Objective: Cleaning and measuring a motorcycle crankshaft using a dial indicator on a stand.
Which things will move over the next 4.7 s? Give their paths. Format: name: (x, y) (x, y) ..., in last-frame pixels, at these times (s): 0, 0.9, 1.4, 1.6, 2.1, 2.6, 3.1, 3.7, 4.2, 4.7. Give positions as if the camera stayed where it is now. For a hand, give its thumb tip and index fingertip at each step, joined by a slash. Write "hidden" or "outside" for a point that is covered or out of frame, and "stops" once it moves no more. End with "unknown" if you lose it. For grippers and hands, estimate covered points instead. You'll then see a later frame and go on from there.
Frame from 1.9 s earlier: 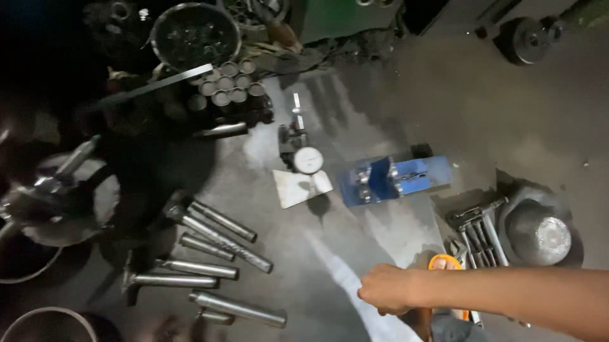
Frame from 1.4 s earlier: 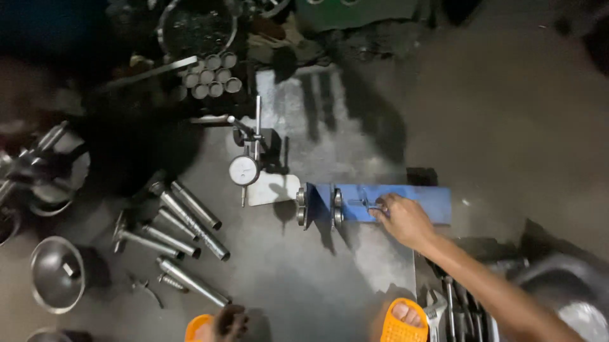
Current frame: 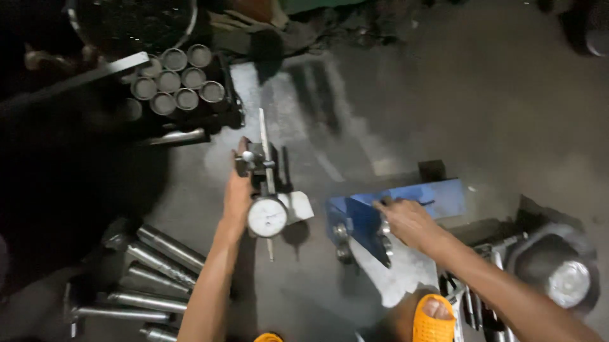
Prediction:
dial indicator on stand: (264, 193) (263, 186) (265, 191) (263, 189) (262, 190) (273, 174) (283, 163) stops
blue roller stand: (390, 217) (385, 203) (391, 208) (392, 210) (393, 213) (391, 212) (388, 209) stops
left hand: (259, 188)/(249, 144) (335, 280)/(326, 256) (248, 183)/(263, 193) (263, 177)/(271, 185) (245, 173)/(238, 168) (263, 155)/(251, 133) (286, 223)/(264, 203) (324, 287)/(309, 263) (361, 271)/(336, 201) (354, 264)/(337, 203)
right hand: (396, 219)/(379, 200) (411, 207)/(422, 219) (433, 199)/(444, 195) (438, 211)/(440, 205) (403, 223)/(399, 217) (396, 227)/(396, 218) (388, 226)/(374, 196) (403, 216)/(397, 204) (372, 231)/(361, 189) (379, 243)/(366, 185)

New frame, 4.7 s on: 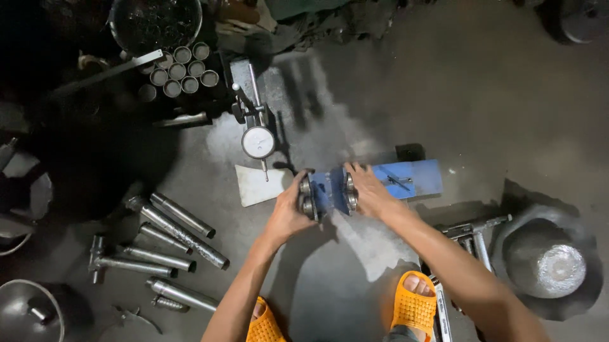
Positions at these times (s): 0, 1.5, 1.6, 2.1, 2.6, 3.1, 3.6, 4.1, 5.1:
steel crankshaft: (8, 181) outside outside (296, 223) (332, 196) stops
blue roller stand: (364, 185) (372, 179) (372, 179) (372, 179) (372, 179) (372, 179) (374, 181) stops
left hand: (323, 225)/(307, 170) outside outside (265, 253)/(258, 232) (341, 214)/(344, 198) (343, 218)/(347, 207) (333, 282)/(340, 267) (300, 203)/(306, 199) (304, 199)/(306, 192)
right hand: (356, 216)/(342, 162) (422, 172)/(421, 162) (430, 183)/(430, 174) (400, 207)/(380, 178) (379, 194)/(374, 183) (376, 192)/(373, 182) (359, 204)/(355, 174) (347, 197)/(341, 176) (351, 198)/(342, 165)

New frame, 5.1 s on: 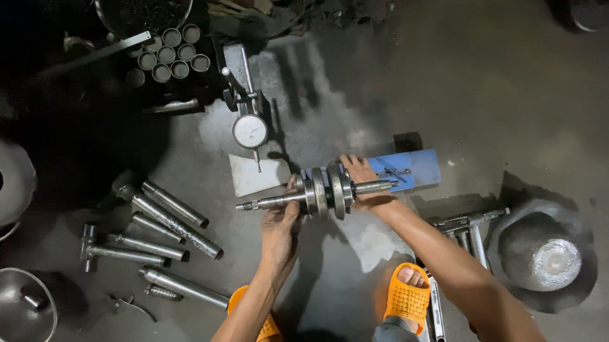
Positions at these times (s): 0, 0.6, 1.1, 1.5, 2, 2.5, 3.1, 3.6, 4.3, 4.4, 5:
steel crankshaft: (325, 192) (327, 194) (329, 195) (337, 196) (339, 196) (338, 196) (338, 195) (335, 194) (327, 195) stops
left hand: (296, 194)/(299, 186) (300, 208)/(290, 186) (320, 210)/(301, 188) (317, 219)/(297, 184) (316, 220)/(298, 184) (316, 220)/(297, 185) (316, 220)/(296, 184) (315, 219)/(298, 186) (292, 209)/(295, 221) (292, 214)/(293, 217) (292, 213)/(293, 194)
right hand: (347, 192)/(338, 158) (377, 166)/(375, 162) (376, 177)/(383, 202) (382, 194)/(379, 192) (391, 182)/(387, 197) (385, 202)/(384, 179) (385, 205)/(382, 174) (384, 204)/(382, 177) (388, 178)/(376, 180) (384, 184)/(378, 191) (364, 201)/(365, 197)

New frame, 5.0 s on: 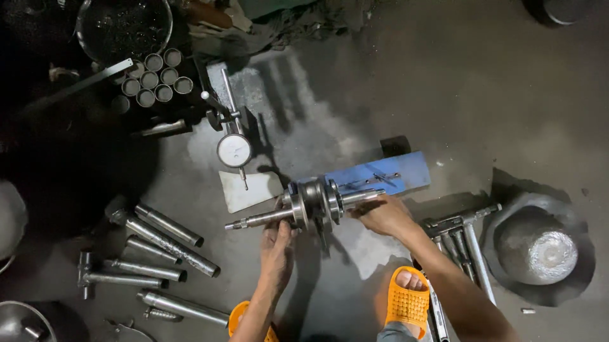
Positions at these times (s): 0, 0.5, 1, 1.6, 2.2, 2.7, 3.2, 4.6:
steel crankshaft: (315, 204) (313, 204) (313, 203) (329, 201) (345, 206) (348, 206) stops
dial indicator on stand: (231, 137) (231, 137) (231, 137) (231, 137) (245, 135) (238, 148) (237, 164) (230, 164)
left hand: (285, 225)/(285, 206) (286, 226)/(286, 201) (288, 226)/(286, 202) (298, 224)/(293, 208) (251, 152)/(225, 113) (237, 148)/(219, 116) (234, 158)/(218, 127) (216, 160)/(224, 159)
right hand: (357, 207)/(358, 203) (352, 188)/(358, 184) (371, 243)/(376, 249) (395, 190)/(400, 176) (418, 212)/(422, 203) (420, 188)/(415, 188) (403, 193)/(395, 190) (393, 203)/(392, 191)

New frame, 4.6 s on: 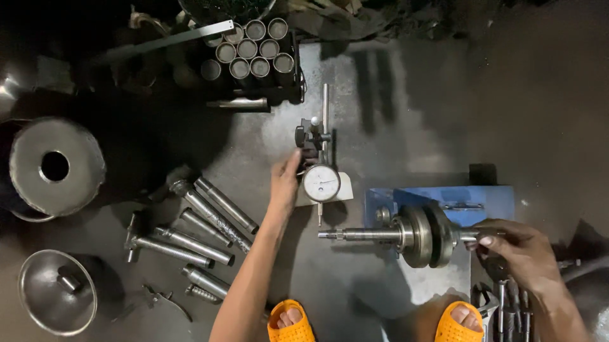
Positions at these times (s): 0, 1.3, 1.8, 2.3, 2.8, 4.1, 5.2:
left hand: (299, 155)/(300, 154) (327, 148)/(332, 152) (325, 147)/(331, 156) (299, 158)/(310, 156) (308, 164)/(287, 127) (302, 156)/(304, 121) (325, 151)/(332, 155)
right hand: (483, 244)/(481, 228) (491, 221)/(480, 240) (484, 234)/(481, 230) (492, 252)/(485, 210) (478, 257)/(480, 219) (489, 238)/(482, 234) (513, 225)/(483, 215)

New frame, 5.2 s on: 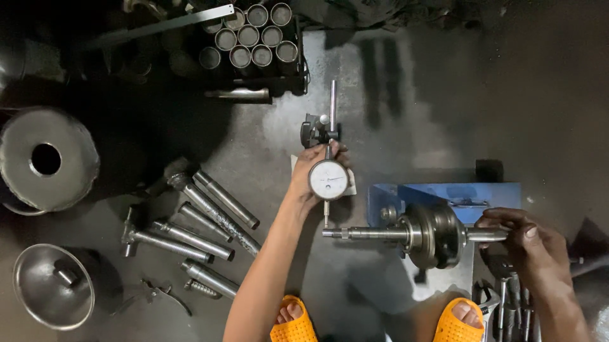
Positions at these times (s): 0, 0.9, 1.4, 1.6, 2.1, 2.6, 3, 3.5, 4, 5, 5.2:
left hand: (332, 146)/(338, 149) (336, 148)/(344, 147) (304, 153)/(315, 150) (316, 161)/(319, 157) (311, 153)/(308, 113) (308, 154)/(308, 114) (308, 154)/(309, 115) (302, 155)/(309, 114) (305, 153)/(308, 114) (312, 173)/(287, 132) (318, 215)/(304, 196)
right hand: (526, 225)/(493, 214) (495, 227)/(489, 233) (493, 247)/(493, 223) (495, 255)/(495, 217) (493, 245)/(493, 224) (505, 229)/(491, 237) (496, 245)/(492, 220) (492, 240)/(493, 228) (502, 235)/(493, 226) (490, 255)/(494, 221) (503, 255)/(494, 207)

